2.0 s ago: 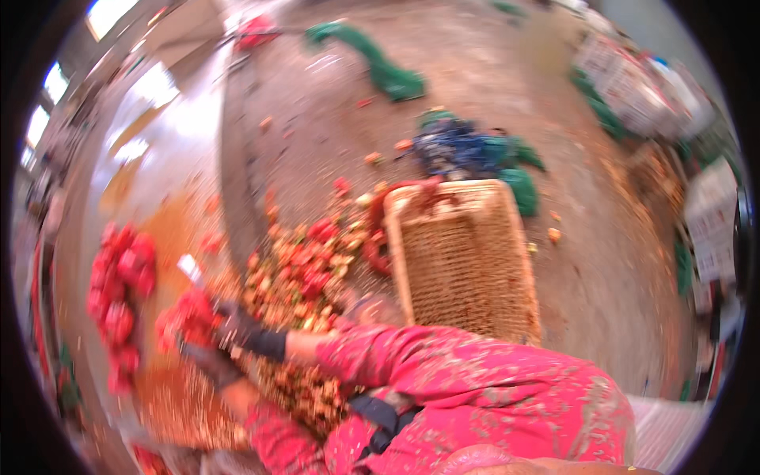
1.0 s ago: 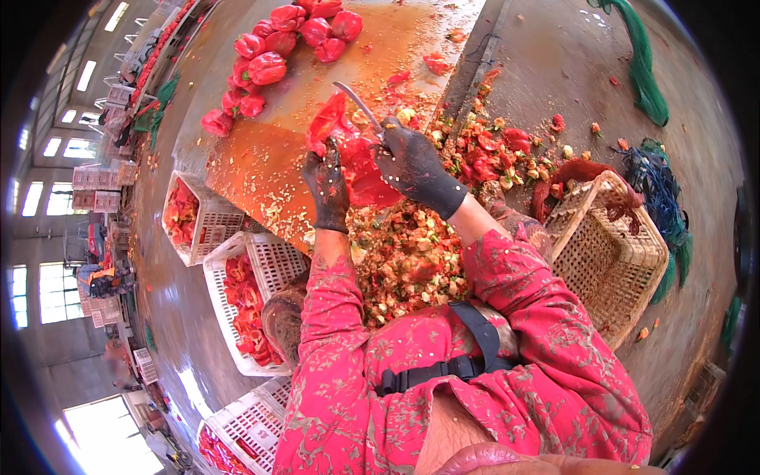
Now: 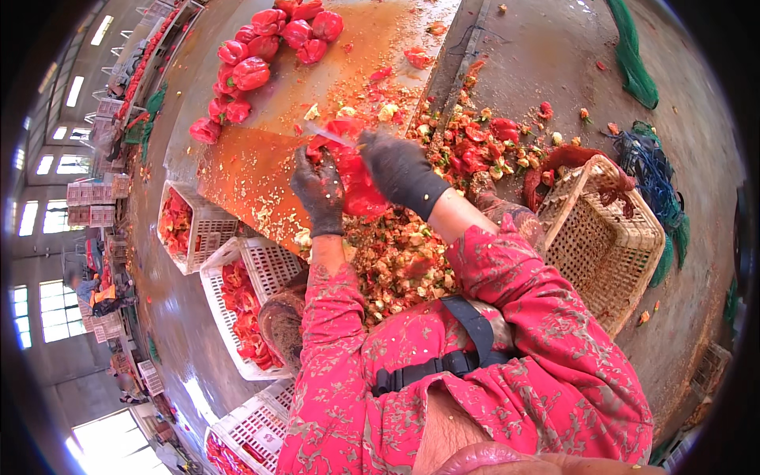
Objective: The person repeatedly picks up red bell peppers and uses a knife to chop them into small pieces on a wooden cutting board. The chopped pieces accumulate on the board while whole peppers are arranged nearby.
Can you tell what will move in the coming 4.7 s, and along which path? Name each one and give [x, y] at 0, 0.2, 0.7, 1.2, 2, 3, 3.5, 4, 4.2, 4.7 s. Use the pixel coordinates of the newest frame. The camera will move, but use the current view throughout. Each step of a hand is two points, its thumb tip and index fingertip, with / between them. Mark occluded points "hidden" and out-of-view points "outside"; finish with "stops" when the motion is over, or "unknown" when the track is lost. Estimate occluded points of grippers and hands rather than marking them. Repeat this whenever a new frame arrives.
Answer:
curved knife: [335, 138] [363, 118] [345, 137] [348, 156] [338, 158] [376, 99] [436, 63] [444, 60] [435, 58] [438, 70]
split red bell pepper: [350, 164] [323, 169] [337, 165] [341, 173] [294, 135] hidden hidden hidden hidden hidden
bunch of pepper scraps: hidden hidden hidden hidden [346, 156] [346, 156] [355, 155] [374, 73] stops
left hand: [319, 151]/[313, 146] [302, 154]/[295, 150] [321, 153]/[314, 149] [326, 158]/[318, 151] [289, 140]/[278, 135] [185, 272]/[168, 272] [350, 206]/[324, 180] [318, 98]/[295, 96] [365, 95]/[342, 89] [333, 63]/[322, 60]
right hand: [377, 157]/[377, 142] [382, 154]/[384, 142] [352, 176]/[351, 173] [357, 190]/[360, 185] [369, 188]/[370, 175] [373, 143]/[375, 140] [413, 100]/[414, 97] [419, 96]/[421, 94] [409, 99]/[413, 97] [409, 111]/[412, 109]

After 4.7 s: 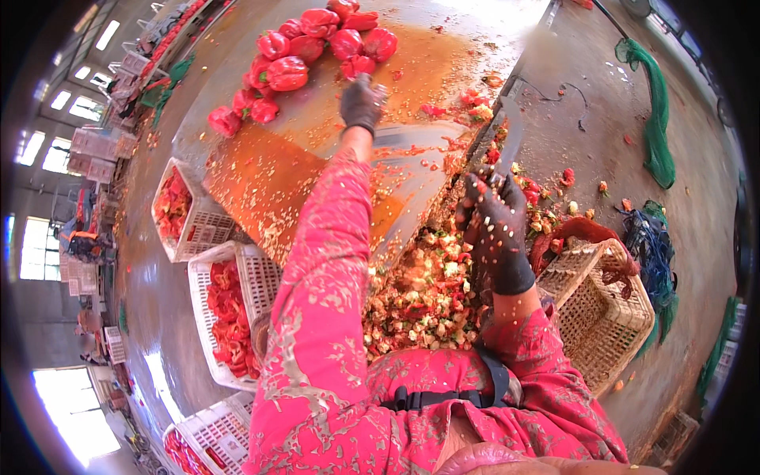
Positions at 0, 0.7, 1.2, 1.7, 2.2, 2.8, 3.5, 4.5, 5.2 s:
curved knife: [511, 145] [482, 152] [481, 144] [477, 135] [479, 143] [483, 141] [446, 131] [381, 156] [350, 208]
red bell pepper: [357, 69] [348, 57] [417, 143] [423, 172] [394, 181] [408, 200] [220, 278] hidden hidden
small red bell pepper: [264, 110] [264, 110] [264, 110] [264, 110] [264, 110] [264, 110] [264, 110] [293, 137] [337, 213]
left hand: [385, 91]/[374, 84] [347, 58]/[348, 53] [389, 155]/[402, 128] [402, 177]/[383, 146] [406, 188]/[362, 148] [407, 209]/[391, 176] [227, 278]/[213, 263] [302, 136]/[287, 124] [343, 222]/[324, 201]
right hand: [474, 178]/[473, 174] [449, 188]/[451, 184] [457, 170]/[448, 162] [453, 195]/[445, 171] [447, 190]/[440, 164] [447, 179]/[450, 171] [436, 173]/[436, 158] [374, 201]/[380, 193] [374, 232]/[378, 224]

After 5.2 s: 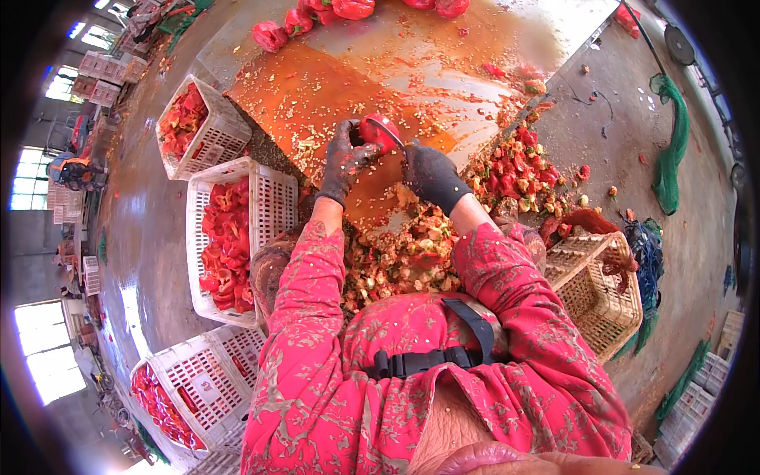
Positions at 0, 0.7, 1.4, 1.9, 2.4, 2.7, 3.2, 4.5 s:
curved knife: [389, 134] [416, 145] [446, 106] [453, 97] [446, 97] [462, 100] [447, 89] [409, 117]
small red bell pepper: [378, 134] [381, 132] [422, 138] [423, 119] [417, 134] [408, 142] [375, 125] [406, 146]
left hand: [380, 146]/[363, 123] [377, 138]/[372, 113] [418, 140]/[400, 133] [428, 121]/[413, 124] [412, 130]/[405, 125] [387, 139]/[401, 131] [361, 125]/[366, 113] [394, 139]/[399, 128]
right hand: [410, 163]/[414, 157] [427, 168]/[433, 164] [433, 145]/[433, 137] [437, 127]/[436, 122] [433, 128]/[432, 124] [459, 127]/[453, 123] [429, 124]/[429, 119] [413, 153]/[416, 147]

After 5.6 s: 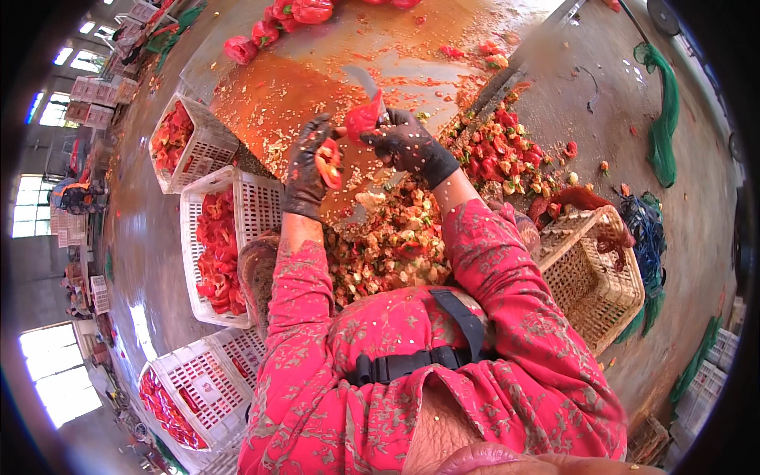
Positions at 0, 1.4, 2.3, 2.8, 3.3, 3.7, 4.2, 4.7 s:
curved knife: [369, 88] [353, 94] [416, 66] [408, 67] [377, 84] [359, 129] [355, 136] [345, 132]
small red bell pepper: [350, 133] [358, 149] hidden hidden hidden hidden hidden hidden
large red bell pepper: [312, 9] [312, 9] [312, 9] [310, 10] [318, 89] [342, 135] [338, 132] [329, 126]
left hand: [322, 130]/[329, 119] [349, 172]/[347, 122] [301, 43]/[282, 26] [308, 12]/[288, 10] [302, 96]/[303, 75] [342, 142]/[322, 118] [330, 135]/[321, 121] [314, 111]/[310, 109]
right hand: [365, 136]/[370, 129] [360, 135]/[349, 125] [391, 98]/[398, 99] [384, 93]/[389, 95] [376, 122]/[379, 117] [379, 163]/[381, 153] [371, 165]/[376, 157] [367, 151]/[369, 142]

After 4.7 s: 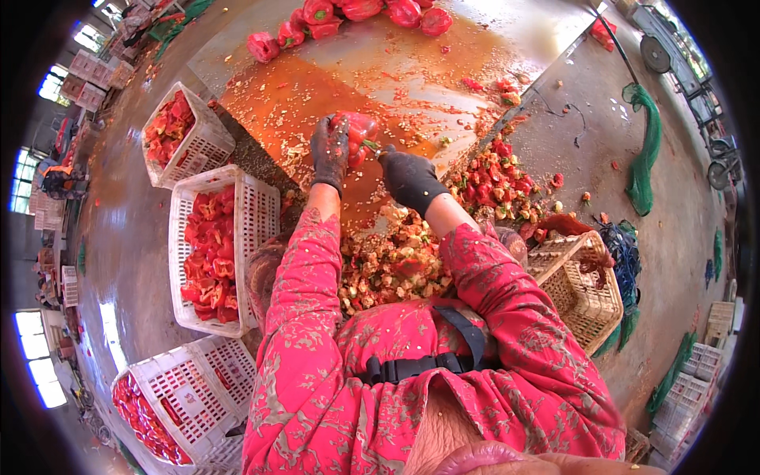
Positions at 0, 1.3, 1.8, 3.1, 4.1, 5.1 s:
curved knife: [370, 146] [410, 147] [415, 122] [376, 120] [399, 126] [377, 120]
large red bell pepper: [353, 138] [360, 133] [391, 127] [353, 136] [391, 167] [372, 158]
left hand: [341, 121]/[335, 119] [354, 121]/[328, 120] [402, 131]/[371, 113] [334, 124]/[358, 117] [391, 155]/[397, 138] [345, 144]/[360, 133]
right hand: [391, 167]/[391, 159] [416, 181]/[416, 176] [415, 155]/[419, 143] [379, 164]/[377, 144] [401, 184]/[395, 163] [386, 173]/[397, 149]

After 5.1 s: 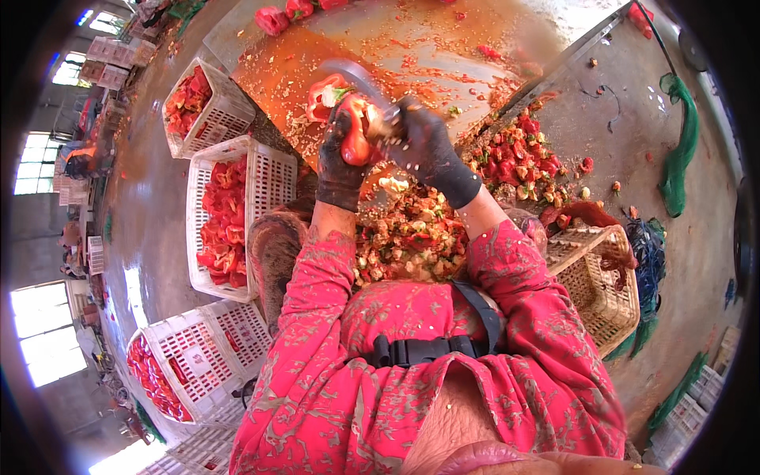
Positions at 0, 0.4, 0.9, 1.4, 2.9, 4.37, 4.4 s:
curved knife: [368, 88] [386, 80] [473, 38] [454, 47] [428, 72] [414, 69] [414, 69]
large red bell pepper: [360, 128] [367, 128] [354, 144] hidden hidden hidden hidden
red bell pepper half with green stem: [328, 97] [328, 97] [328, 97] [333, 99] [376, 107] hidden hidden
left hand: [335, 114]/[355, 102] [338, 119]/[361, 96] [365, 139]/[355, 118] [337, 103]/[327, 89] [379, 154]/[376, 141] [274, 91]/[263, 83] [274, 87]/[264, 78]
right hand: [379, 143]/[390, 118] [389, 135]/[403, 111] [447, 80]/[448, 78] [428, 85]/[435, 86] [405, 105]/[407, 101] stops

